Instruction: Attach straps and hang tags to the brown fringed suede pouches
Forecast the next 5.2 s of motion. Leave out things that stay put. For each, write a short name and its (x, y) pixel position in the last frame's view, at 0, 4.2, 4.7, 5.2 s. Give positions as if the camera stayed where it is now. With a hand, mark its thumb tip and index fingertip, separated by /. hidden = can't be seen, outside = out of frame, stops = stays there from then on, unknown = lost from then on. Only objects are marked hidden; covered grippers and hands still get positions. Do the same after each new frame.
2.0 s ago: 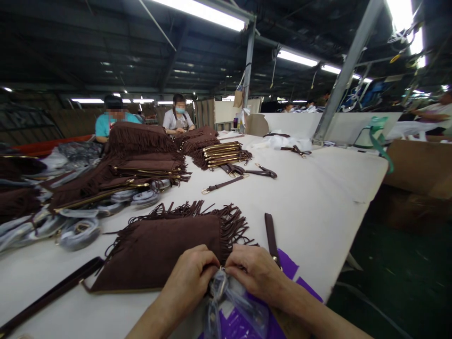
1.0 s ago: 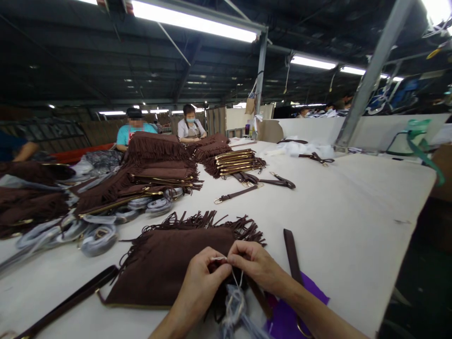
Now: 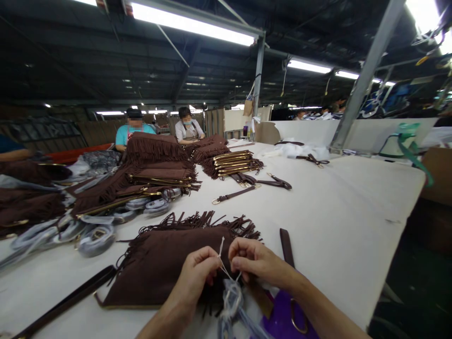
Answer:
brown fringed suede pouch: hidden (94, 194) (82, 203) (152, 277)
left hand: (221, 262)/(217, 270) (109, 216)/(113, 210) (109, 214)/(104, 213) (178, 316)/(171, 322)

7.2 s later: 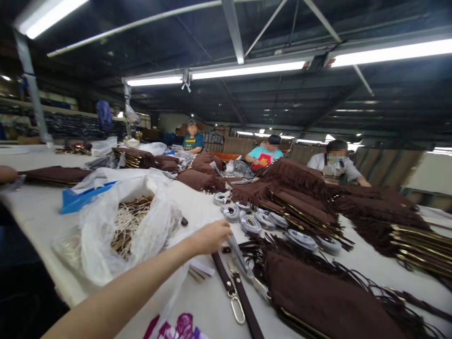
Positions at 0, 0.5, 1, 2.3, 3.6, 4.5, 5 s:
brown fringed suede pouch: (321, 297) (321, 297) (321, 297) (321, 297) (381, 297) (373, 287) (380, 289)
clear plastic sleeve strip: (175, 287) (184, 259) (207, 240) hidden (235, 231) stops
left hand: (227, 240)/(233, 237) (197, 227)/(198, 229) (206, 230)/(210, 234) (213, 230)/(224, 217) (302, 278)/(300, 288) (293, 264)/(297, 260) (307, 283)/(309, 288)

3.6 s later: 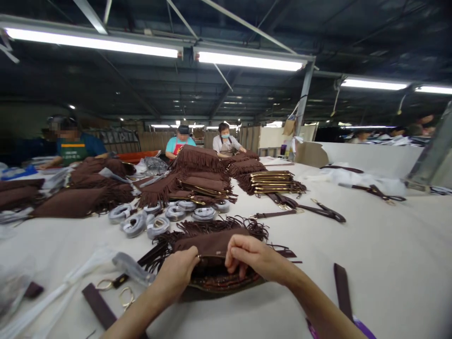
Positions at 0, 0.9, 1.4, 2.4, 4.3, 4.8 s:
brown fringed suede pouch: (215, 254) (219, 243) (221, 242) (220, 249) hidden (233, 243)
coiled strap in plastic wrap: (158, 226) (158, 226) (158, 226) (158, 226) (160, 236) (157, 260)
left hand: (195, 260)/(195, 270) (190, 251)/(193, 244) (196, 263)/(199, 267) (193, 269)/(198, 263) (169, 206)/(168, 209) (198, 241)/(202, 242)
right hand: (230, 250)/(231, 261) (209, 253)/(211, 262) (212, 250)/(213, 256) (212, 265)/(211, 275) unknown

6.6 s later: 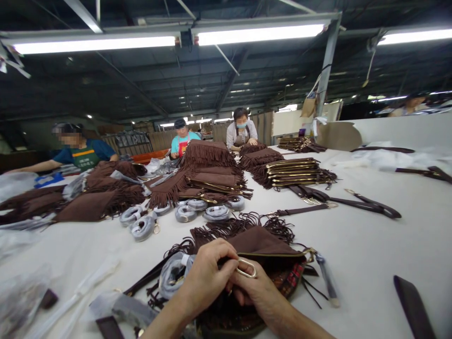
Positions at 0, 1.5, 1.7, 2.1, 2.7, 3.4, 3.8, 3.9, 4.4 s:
brown fringed suede pouch: (254, 268) (251, 269) (252, 269) (252, 269) (243, 281) (259, 295) (244, 257) (246, 253) (238, 252)
coiled strap in plastic wrap: (175, 275) (172, 281) (173, 281) (174, 283) (177, 286) (254, 254) (259, 289) (251, 285) hidden
left hand: (232, 263)/(239, 269) (231, 259)/(233, 270) (231, 259)/(233, 269) (233, 263)/(234, 275) (165, 275)/(181, 267) (243, 278)/(241, 230) (217, 253)/(219, 266) (214, 245)/(217, 256) (218, 278)/(224, 283)
right hand: (226, 267)/(229, 283) (239, 261)/(240, 262) (239, 260)/(239, 261) (238, 261)/(239, 267) (250, 254)/(248, 262) (260, 257)/(254, 249) (283, 307)/(263, 297) (265, 294)/(255, 300) (253, 238)/(248, 235)

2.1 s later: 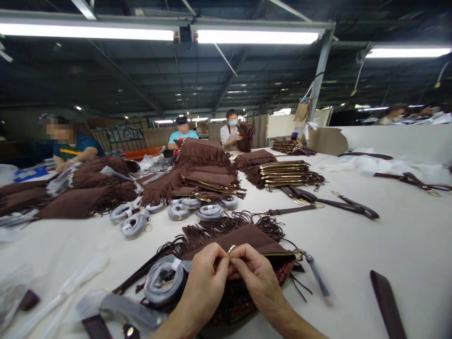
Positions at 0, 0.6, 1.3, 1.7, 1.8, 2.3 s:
brown fringed suede pouch: (244, 266) (235, 277) (250, 290) (236, 254) (239, 250) (230, 249)
coiled strap in plastic wrap: (166, 281) (169, 283) (246, 250) (250, 283) (243, 280) hidden
left hand: (226, 259)/(226, 271) (156, 273)/(174, 265) (235, 273)/(235, 227) (210, 250)/(211, 263) (207, 243)/(210, 253) (211, 275)/(216, 280)
right hand: (231, 257)/(232, 264) (242, 250)/(240, 258) (252, 253)/(247, 246) (272, 300)/(254, 292) (256, 288)/(245, 295) (245, 236)/(241, 233)

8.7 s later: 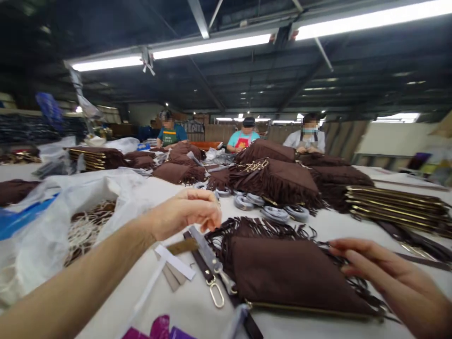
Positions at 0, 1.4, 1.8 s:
brown hang tag with white string: (182, 247) (254, 271) (241, 271)
left hand: (219, 208)/(213, 217) (246, 258)/(246, 271) (243, 264)/(236, 265)

